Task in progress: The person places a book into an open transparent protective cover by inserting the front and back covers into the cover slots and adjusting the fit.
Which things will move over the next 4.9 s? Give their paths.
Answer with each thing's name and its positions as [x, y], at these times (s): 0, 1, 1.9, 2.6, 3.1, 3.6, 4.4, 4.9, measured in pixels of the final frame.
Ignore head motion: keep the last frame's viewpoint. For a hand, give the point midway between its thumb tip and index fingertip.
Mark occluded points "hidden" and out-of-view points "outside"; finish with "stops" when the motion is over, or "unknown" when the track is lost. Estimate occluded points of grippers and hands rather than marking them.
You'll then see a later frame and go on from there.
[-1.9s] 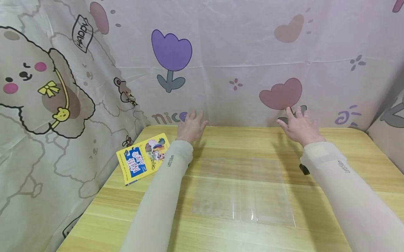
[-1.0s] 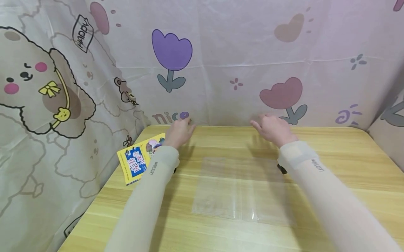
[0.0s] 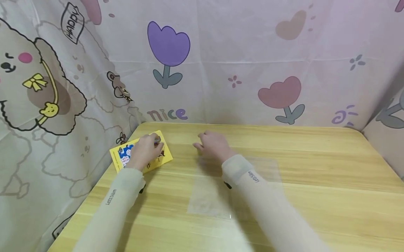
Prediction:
yellow book: [141, 152] [141, 156] [144, 159] [147, 158] [150, 159] [153, 161] [153, 163] [152, 167]
left hand: [156, 142] [125, 168] [124, 172] [125, 170] [127, 168] [130, 166] [135, 163] [136, 163]
right hand: [192, 141] [155, 170] [158, 174] [156, 176] [154, 180] [148, 188] [135, 200] [142, 185]

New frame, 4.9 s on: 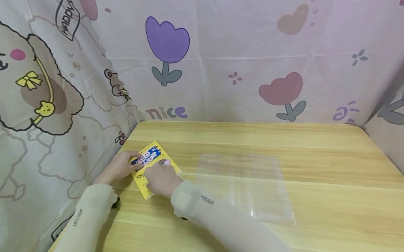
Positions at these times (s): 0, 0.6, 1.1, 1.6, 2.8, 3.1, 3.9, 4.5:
left hand: [136, 162] [124, 169] [125, 171] [127, 170] [119, 157] [118, 154] [116, 151] [117, 149]
right hand: [143, 185] [156, 169] [157, 168] [157, 168] [163, 173] [164, 170] stops

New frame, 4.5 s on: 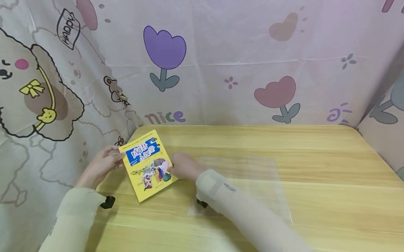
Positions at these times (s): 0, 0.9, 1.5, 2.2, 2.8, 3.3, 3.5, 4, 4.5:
yellow book: [148, 165] [157, 160] [172, 158] [197, 157] [218, 157] [239, 162] [247, 165] [260, 175] [261, 183]
left hand: [117, 153] [126, 146] [141, 141] [169, 136] [192, 136] [213, 139] [222, 142] [234, 152] [235, 161]
right hand: [165, 171] [175, 167] [190, 167] [214, 169] [237, 174] [257, 180] [266, 184] [281, 194] [281, 200]

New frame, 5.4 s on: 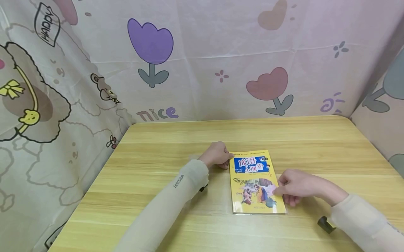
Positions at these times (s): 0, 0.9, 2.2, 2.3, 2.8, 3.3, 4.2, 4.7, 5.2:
yellow book: [256, 181] [257, 177] stops
left hand: [228, 160] [229, 157] [226, 160] [223, 158] [208, 169] [207, 174] [209, 171] stops
right hand: [275, 197] [276, 194] [273, 172] [273, 172] [271, 172] [272, 171] [271, 166] [265, 153] [252, 145]

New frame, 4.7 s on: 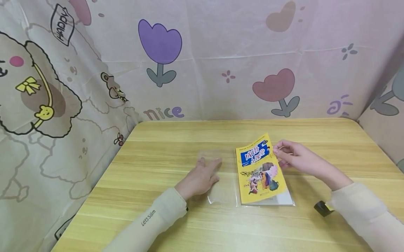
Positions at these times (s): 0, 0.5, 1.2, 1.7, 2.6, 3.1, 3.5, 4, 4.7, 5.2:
yellow book: [263, 173] [261, 174] [258, 175] [256, 176] [251, 175] [250, 176] [250, 176] [250, 175] [248, 175] [245, 175]
transparent plastic book cover: [230, 178] [229, 178] [227, 179] [227, 179] [220, 179] [218, 179] hidden hidden [210, 176] [206, 173]
right hand: [271, 153] [258, 144] [235, 151] [229, 153] [226, 160] [224, 164] [223, 165] [221, 164] [217, 163] [216, 159]

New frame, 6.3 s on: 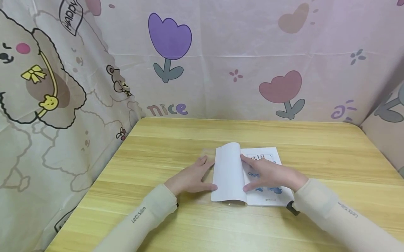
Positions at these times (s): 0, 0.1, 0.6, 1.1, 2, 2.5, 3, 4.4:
transparent plastic book cover: [208, 176] [208, 176] [207, 177] [205, 179] [202, 180] [201, 181] hidden [202, 180]
right hand: [239, 173] [240, 173] [239, 173] [237, 174] [232, 175] stops

